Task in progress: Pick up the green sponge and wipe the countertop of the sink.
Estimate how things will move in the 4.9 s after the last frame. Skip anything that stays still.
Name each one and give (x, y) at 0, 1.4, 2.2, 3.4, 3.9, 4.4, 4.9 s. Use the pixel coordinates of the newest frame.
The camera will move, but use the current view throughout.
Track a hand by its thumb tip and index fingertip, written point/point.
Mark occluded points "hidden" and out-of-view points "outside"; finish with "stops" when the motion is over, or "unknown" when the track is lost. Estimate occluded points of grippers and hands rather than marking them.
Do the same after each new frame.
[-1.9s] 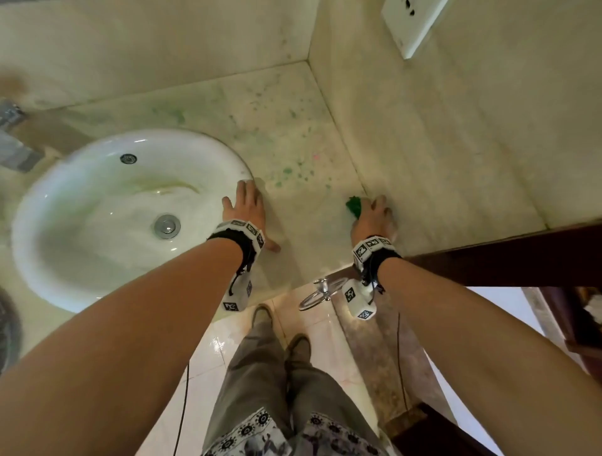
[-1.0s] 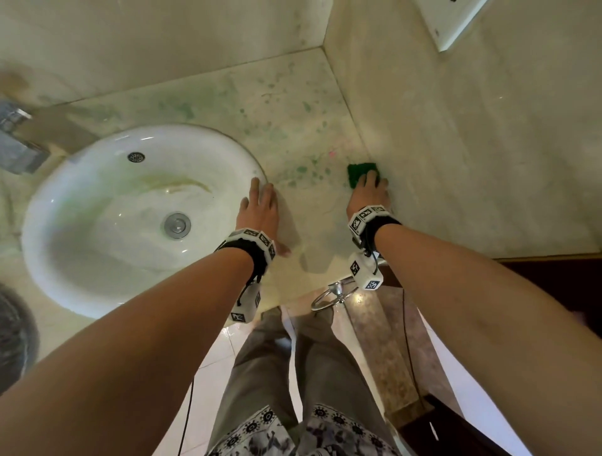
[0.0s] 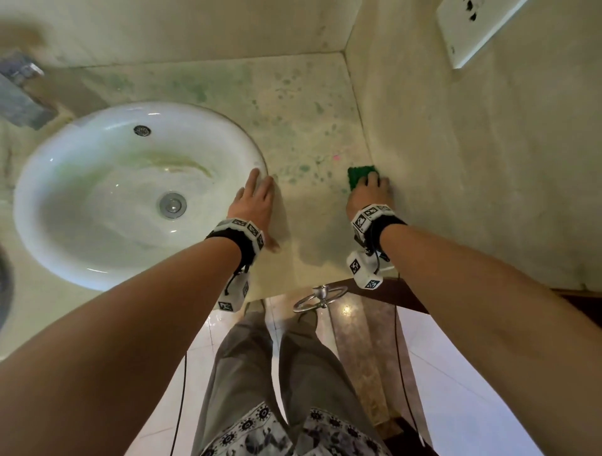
green sponge: (362, 177) (335, 183) (330, 169) (321, 148) (322, 171) (317, 167) (318, 157)
right hand: (356, 195)/(367, 179) (342, 197)/(333, 185) (344, 186)/(329, 169) (332, 167)/(319, 148) (339, 185)/(320, 166) (319, 180)/(316, 163) (313, 173)/(321, 153)

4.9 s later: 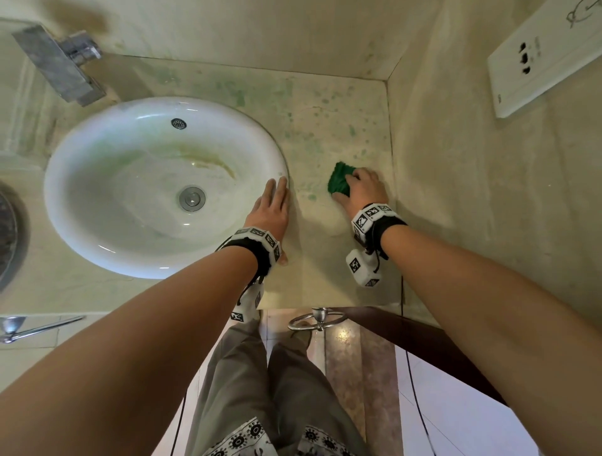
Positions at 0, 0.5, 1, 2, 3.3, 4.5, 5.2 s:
green sponge: (341, 179) (322, 212) (300, 178) (302, 215) (341, 178) (355, 168) (362, 147)
left hand: (285, 263)/(283, 188) (287, 261)/(276, 187) (280, 260)/(269, 190) (279, 245)/(271, 171) (281, 243)/(275, 166) (301, 200)/(263, 132) (303, 198)/(265, 131)
right hand: (334, 193)/(345, 176) (323, 222)/(319, 205) (307, 185)/(296, 166) (311, 227)/(295, 217) (346, 197)/(335, 177) (353, 183)/(353, 170) (361, 160)/(359, 150)

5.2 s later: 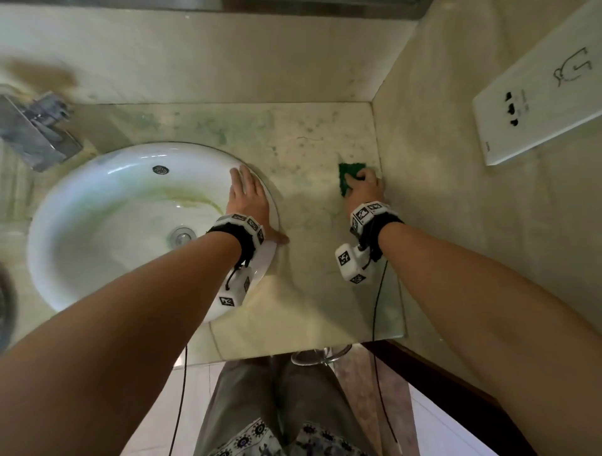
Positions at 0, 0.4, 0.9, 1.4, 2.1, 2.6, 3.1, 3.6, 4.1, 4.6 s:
green sponge: (352, 177) (319, 199) (314, 179) (351, 166) (348, 159) (337, 182) (355, 181) (360, 162) (355, 150) (355, 151)
left hand: (295, 238)/(249, 171) (289, 238)/(252, 175) (278, 237)/(255, 175) (275, 235)/(257, 173) (275, 237)/(256, 176) (274, 236)/(258, 174) (274, 236)/(258, 174) (274, 235)/(258, 175) (273, 235)/(257, 175) (274, 204)/(236, 160)
right hand: (352, 191)/(349, 179) (330, 210)/(317, 197) (320, 195)/(313, 180) (348, 173)/(352, 162) (344, 174)/(345, 161) (345, 176)/(344, 165) (344, 196)/(337, 183) (362, 185)/(358, 159) (358, 172)/(355, 151) (359, 158)/(355, 145)

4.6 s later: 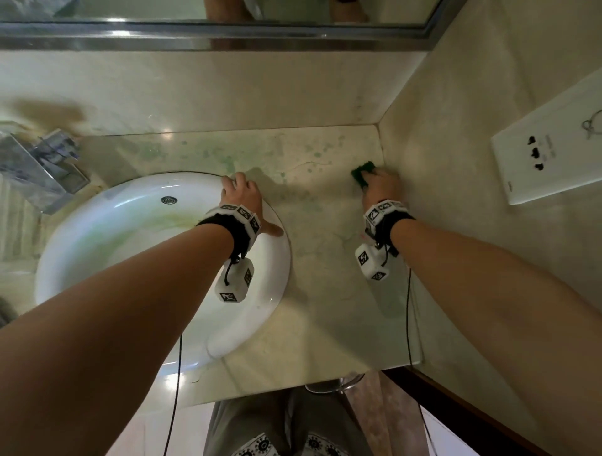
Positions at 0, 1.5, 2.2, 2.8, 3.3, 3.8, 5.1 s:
green sponge: (364, 175) (304, 214) (308, 217) (296, 187) (302, 206) (347, 188) (358, 141)
left hand: (286, 233)/(246, 189) (284, 241)/(249, 190) (285, 242)/(250, 194) (286, 240)/(250, 190) (286, 234)/(252, 186) (281, 220)/(260, 165) (288, 214)/(259, 155)
right hand: (369, 181)/(364, 168) (314, 221)/(298, 212) (318, 224)/(302, 216) (304, 198)/(291, 184) (310, 214)/(297, 203) (352, 197)/(350, 182) (356, 152)/(357, 135)

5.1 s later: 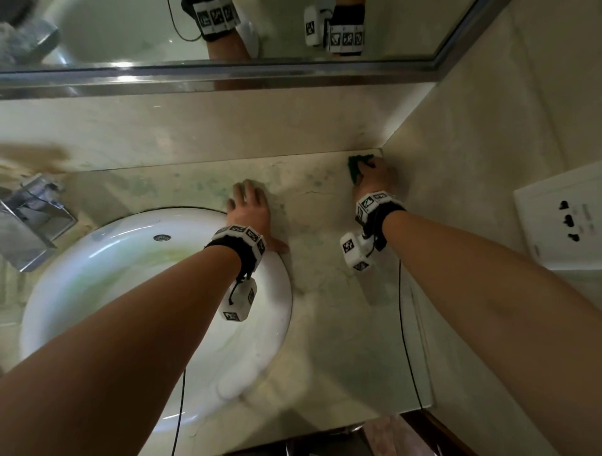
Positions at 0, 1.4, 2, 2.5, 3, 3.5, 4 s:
green sponge: (360, 167) (320, 172) (299, 215) (295, 210) (286, 212) (263, 191) (280, 178)
left hand: (288, 250)/(256, 187) (286, 249)/(256, 187) (286, 250)/(256, 188) (254, 237)/(224, 191) (220, 231)/(203, 176) (220, 231)/(202, 177) (221, 231)/(200, 180)
right hand: (358, 179)/(358, 161) (324, 186)/(315, 166) (309, 227)/(290, 209) (309, 219)/(292, 206) (293, 223)/(282, 205) (269, 208)/(259, 186) (285, 194)/(276, 171)

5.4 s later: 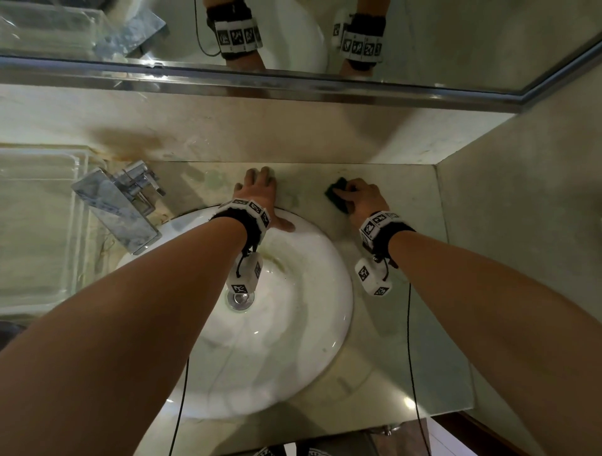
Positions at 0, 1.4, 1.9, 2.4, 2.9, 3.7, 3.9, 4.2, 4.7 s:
green sponge: (339, 195) (255, 181) (270, 178) (250, 178) (203, 177) (203, 177) (172, 185) (175, 188) (272, 180)
left hand: (292, 229)/(272, 179) (257, 203)/(259, 179) (280, 194)/(280, 180) (257, 185)/(257, 171) (211, 194)/(213, 181) (209, 218)/(208, 172) (202, 232)/(180, 183) (208, 224)/(191, 179) (276, 193)/(280, 177)
right hand: (331, 200)/(336, 189) (308, 211)/(316, 182) (308, 212)/(315, 181) (283, 204)/(296, 176) stops

